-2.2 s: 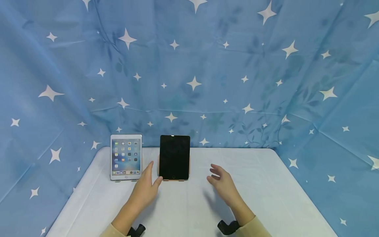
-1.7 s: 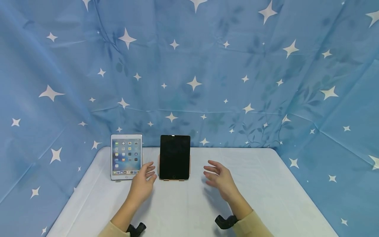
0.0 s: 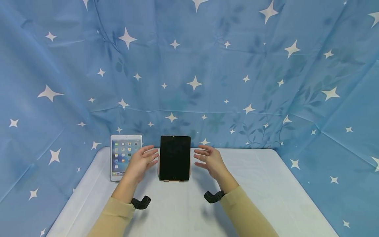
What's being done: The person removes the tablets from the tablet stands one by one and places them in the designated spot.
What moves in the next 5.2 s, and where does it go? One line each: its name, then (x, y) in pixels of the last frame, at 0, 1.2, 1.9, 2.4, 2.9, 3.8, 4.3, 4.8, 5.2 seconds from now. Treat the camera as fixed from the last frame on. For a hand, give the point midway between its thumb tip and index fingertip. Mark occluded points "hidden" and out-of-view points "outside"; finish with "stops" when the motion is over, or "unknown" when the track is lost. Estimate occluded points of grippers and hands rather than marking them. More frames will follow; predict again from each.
black tablet: (175, 158) (175, 158) (175, 159) (175, 158) (175, 159) (175, 167) (175, 173) (175, 178) (175, 181)
left hand: (156, 150) (161, 142) (164, 143) (163, 142) (163, 142) (164, 149) (164, 153) (163, 158) (164, 161)
right hand: (200, 150) (195, 144) (191, 145) (191, 144) (192, 145) (193, 151) (193, 155) (193, 159) (193, 162)

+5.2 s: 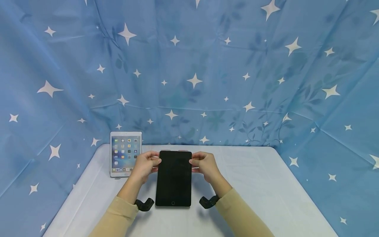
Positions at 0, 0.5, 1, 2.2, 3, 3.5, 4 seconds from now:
black tablet: (174, 178) (175, 184) (176, 189) (176, 198) (175, 204) (175, 205) (176, 207)
left hand: (163, 158) (164, 164) (164, 168) (163, 177) (163, 181) (163, 183) (164, 185)
right hand: (192, 159) (193, 164) (193, 168) (193, 177) (193, 182) (193, 184) (194, 186)

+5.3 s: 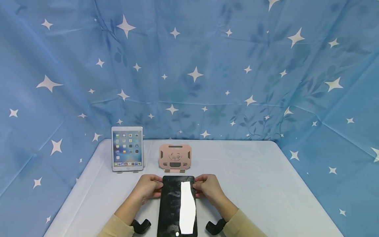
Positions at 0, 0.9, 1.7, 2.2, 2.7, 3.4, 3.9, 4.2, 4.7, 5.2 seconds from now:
left hand: (165, 184) (163, 184) (162, 185) (159, 182) (154, 178) (142, 169) (132, 164) (126, 161) (117, 155) (111, 149)
right hand: (195, 185) (198, 186) (199, 186) (199, 183) (198, 175) (188, 165) (179, 159) (174, 154) (167, 148) (162, 146)

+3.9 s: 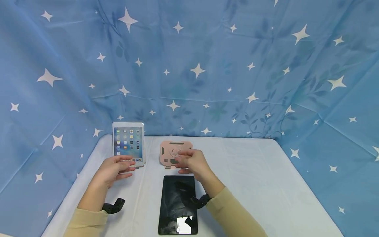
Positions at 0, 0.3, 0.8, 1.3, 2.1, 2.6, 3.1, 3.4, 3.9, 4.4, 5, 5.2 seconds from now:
left hand: (133, 161) (127, 157) (118, 152) (112, 146) (106, 140) (107, 133) (110, 130) (111, 129) stops
right hand: (181, 156) (176, 151) (169, 144) (163, 142) (156, 136) (151, 135) (150, 133) (149, 134) (146, 132) (145, 132) stops

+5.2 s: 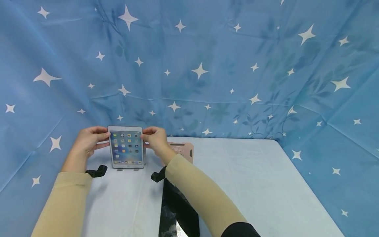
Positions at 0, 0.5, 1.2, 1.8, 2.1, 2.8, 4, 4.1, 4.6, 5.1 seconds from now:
white tablet with lit screen: (126, 147) (127, 147) (127, 150) (127, 155) (128, 157) (130, 164) (132, 174) (131, 176) (131, 180) (131, 183)
left hand: (113, 132) (113, 131) (114, 131) (114, 135) (114, 137) (118, 143) (120, 152) (120, 153) (120, 158) (120, 162)
right hand: (143, 133) (143, 133) (144, 134) (146, 138) (147, 139) (149, 143) (152, 153) (152, 154) (152, 159) (152, 163)

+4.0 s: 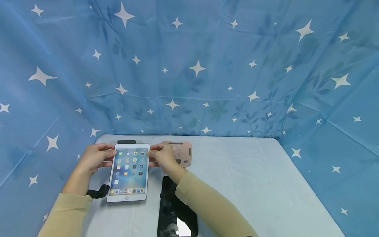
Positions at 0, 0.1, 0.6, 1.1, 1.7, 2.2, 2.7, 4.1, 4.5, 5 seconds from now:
white tablet with lit screen: (130, 172) (129, 173) (129, 177) (129, 181) (130, 187) (130, 190) (131, 193) (131, 200) (131, 202) (130, 204)
left hand: (118, 150) (118, 151) (119, 156) (118, 160) (119, 165) (120, 168) (120, 171) (121, 178) stops
right hand: (150, 151) (150, 152) (150, 157) (150, 161) (150, 165) (150, 168) (151, 172) (153, 179) (154, 181) (154, 183)

